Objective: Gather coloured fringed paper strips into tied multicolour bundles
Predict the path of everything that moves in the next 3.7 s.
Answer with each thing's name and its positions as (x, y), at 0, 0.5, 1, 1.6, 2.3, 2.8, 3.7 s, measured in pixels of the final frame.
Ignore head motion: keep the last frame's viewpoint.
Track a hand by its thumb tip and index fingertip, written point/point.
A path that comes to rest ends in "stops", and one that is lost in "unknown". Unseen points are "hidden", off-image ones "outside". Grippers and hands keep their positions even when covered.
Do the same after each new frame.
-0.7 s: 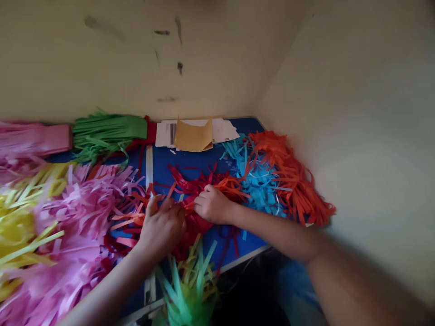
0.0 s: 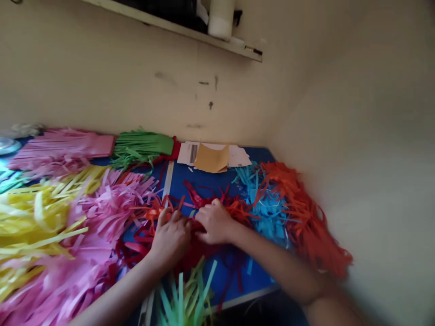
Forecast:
orange fringed paper strip: (192, 220) (196, 235) (197, 232) (199, 226) (202, 233) (202, 235) (201, 220)
left hand: (185, 227)/(189, 230) (173, 244)/(183, 243) (183, 235)/(180, 241) (190, 231)/(193, 234) (183, 243)/(193, 239) (190, 236)/(184, 240) (197, 230)/(198, 234)
right hand: (195, 230)/(199, 223) (210, 230)/(214, 229) (212, 225)/(215, 227) (208, 226)/(211, 229) (214, 229)/(212, 230) (213, 230)/(217, 229) (205, 224)/(207, 228)

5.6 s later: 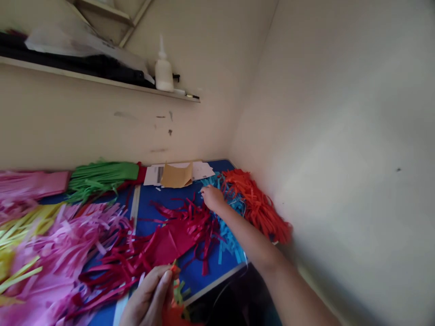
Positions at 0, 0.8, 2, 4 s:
orange fringed paper strip: hidden outside outside (203, 316)
thin white ribbon: hidden (244, 243) (201, 292) (200, 256)
right hand: (200, 198)/(199, 197) (189, 286)/(191, 285) (199, 289)/(202, 293) (208, 270)/(202, 274)

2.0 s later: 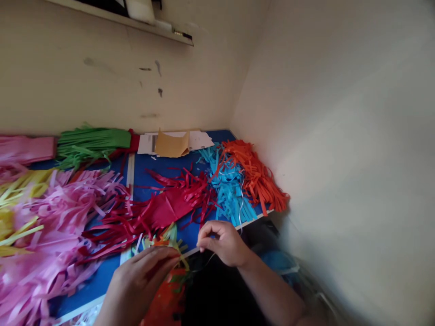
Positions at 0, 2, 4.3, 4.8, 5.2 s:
orange fringed paper strip: (165, 290) (193, 271) hidden hidden hidden
thin white ribbon: (193, 252) (191, 221) (240, 229) stops
left hand: (182, 261)/(183, 258) (200, 254)/(201, 264) unknown
right hand: (189, 251)/(194, 253) (197, 235)/(193, 238) (236, 149)/(238, 153) (220, 165)/(222, 163) (223, 168)/(223, 165)

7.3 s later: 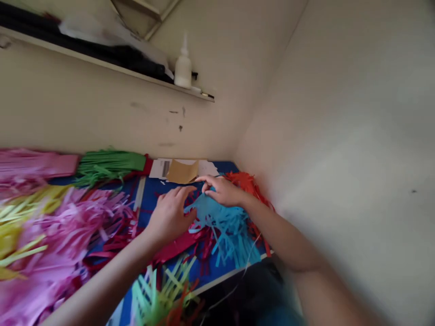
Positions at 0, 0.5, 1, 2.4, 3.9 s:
light blue fringed paper strip: (207, 208) (157, 220) (68, 263) (165, 241) (165, 237)
left hand: (189, 206)/(191, 190) (135, 229)/(135, 229) (23, 319)/(29, 313) (152, 241)/(148, 246) (151, 250)/(154, 248)
right hand: (208, 191)/(195, 180) (133, 272)/(136, 243) (90, 264)/(51, 277) (180, 235)/(182, 235) (183, 239)/(174, 236)

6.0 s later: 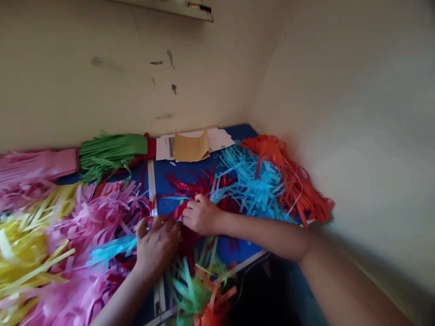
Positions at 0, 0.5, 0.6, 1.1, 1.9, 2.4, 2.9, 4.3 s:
light blue fringed paper strip: (181, 223) (192, 223) (192, 224) (192, 222) (192, 220) (189, 219) (192, 219) (189, 259)
left hand: (177, 227)/(179, 229) (178, 237)/(176, 239) (178, 234)/(175, 238) (176, 233)/(186, 229) (183, 223)/(186, 227) (184, 220)/(185, 223) (177, 229)/(182, 228) (167, 283)/(188, 261)
right hand: (187, 218)/(191, 219) (205, 215)/(208, 214) (204, 214)/(207, 212) (200, 213)/(202, 211) (199, 217)/(202, 215) (195, 218)/(196, 214) (202, 214)/(204, 213) (194, 290)/(196, 272)

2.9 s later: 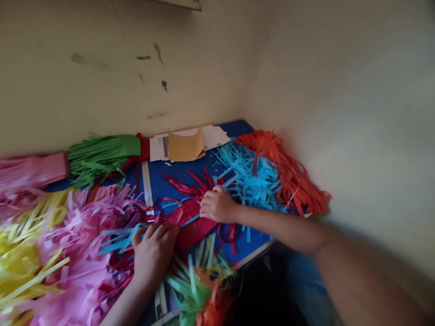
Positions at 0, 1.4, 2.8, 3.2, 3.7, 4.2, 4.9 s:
light blue fringed paper strip: (190, 220) (185, 266) (199, 307) outside outside outside outside
thin white ribbon: hidden hidden hidden outside (239, 316) (232, 310) (229, 316)
left hand: (175, 231)/(180, 230) (163, 292)/(185, 267) (183, 297)/(189, 280) (191, 308)/(190, 294) (208, 321)/(206, 311) outside/(211, 321) (211, 324)/(210, 320)
right hand: (200, 214)/(202, 213) (190, 300)/(194, 278) (208, 171)/(209, 167) (197, 268)/(196, 265) (214, 307)/(213, 286) (217, 313)/(219, 300) (216, 313)/(219, 308)

